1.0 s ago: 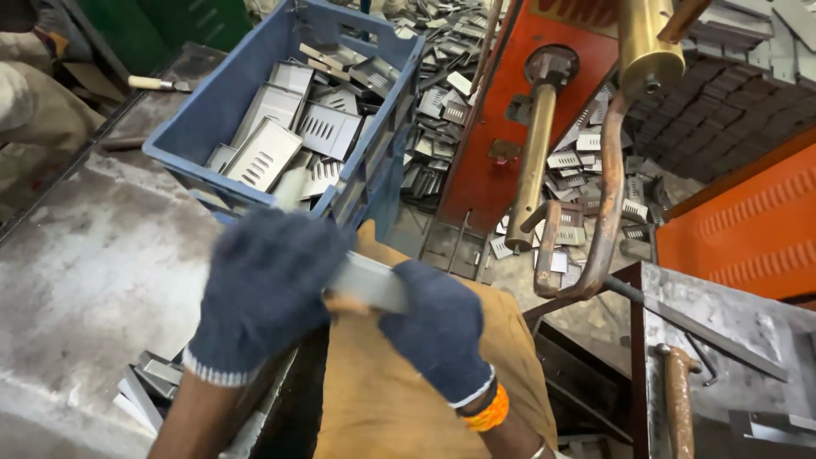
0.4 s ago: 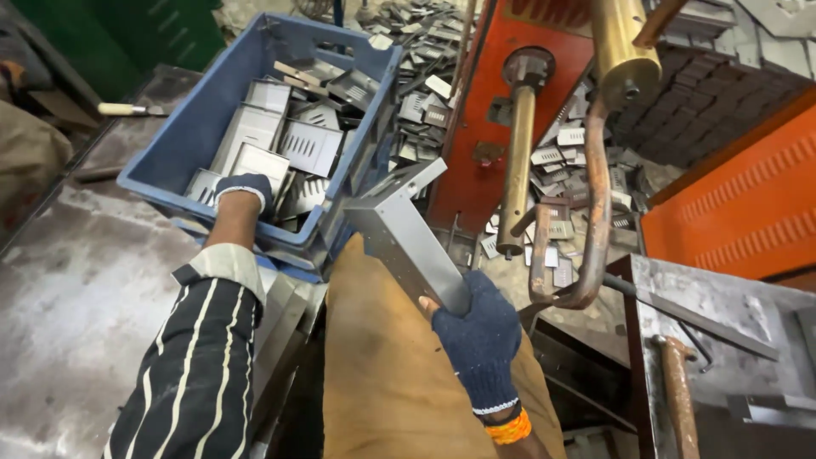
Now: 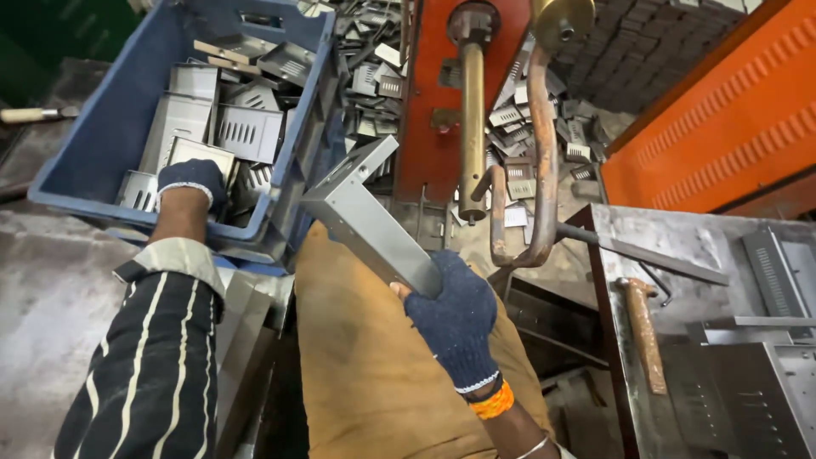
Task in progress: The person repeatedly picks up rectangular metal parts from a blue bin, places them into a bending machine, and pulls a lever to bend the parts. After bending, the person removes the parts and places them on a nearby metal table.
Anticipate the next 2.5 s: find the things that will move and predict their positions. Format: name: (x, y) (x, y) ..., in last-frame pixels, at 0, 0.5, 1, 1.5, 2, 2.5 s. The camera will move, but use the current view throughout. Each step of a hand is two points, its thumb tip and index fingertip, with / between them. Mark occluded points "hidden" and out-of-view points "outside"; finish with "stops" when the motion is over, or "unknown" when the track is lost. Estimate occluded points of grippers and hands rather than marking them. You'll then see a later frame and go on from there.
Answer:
large grey sheet-metal panel with flange: (367, 219) (375, 222) (516, 191) (697, 221) (576, 240) (572, 258)
small louvered metal plate: (198, 166) (212, 147) (530, 406) (511, 312) (482, 261) (503, 296)
left hand: (221, 192)/(213, 183) (216, 139)/(198, 146) (333, 257)/(367, 258) (403, 262)/(449, 255) (397, 270)/(419, 265) (430, 290)/(458, 287)
right hand: (397, 286)/(430, 269) (397, 287)/(431, 273) (495, 290)/(530, 275) (712, 268)/(693, 234) (595, 293)/(567, 274) (557, 318)/(562, 291)

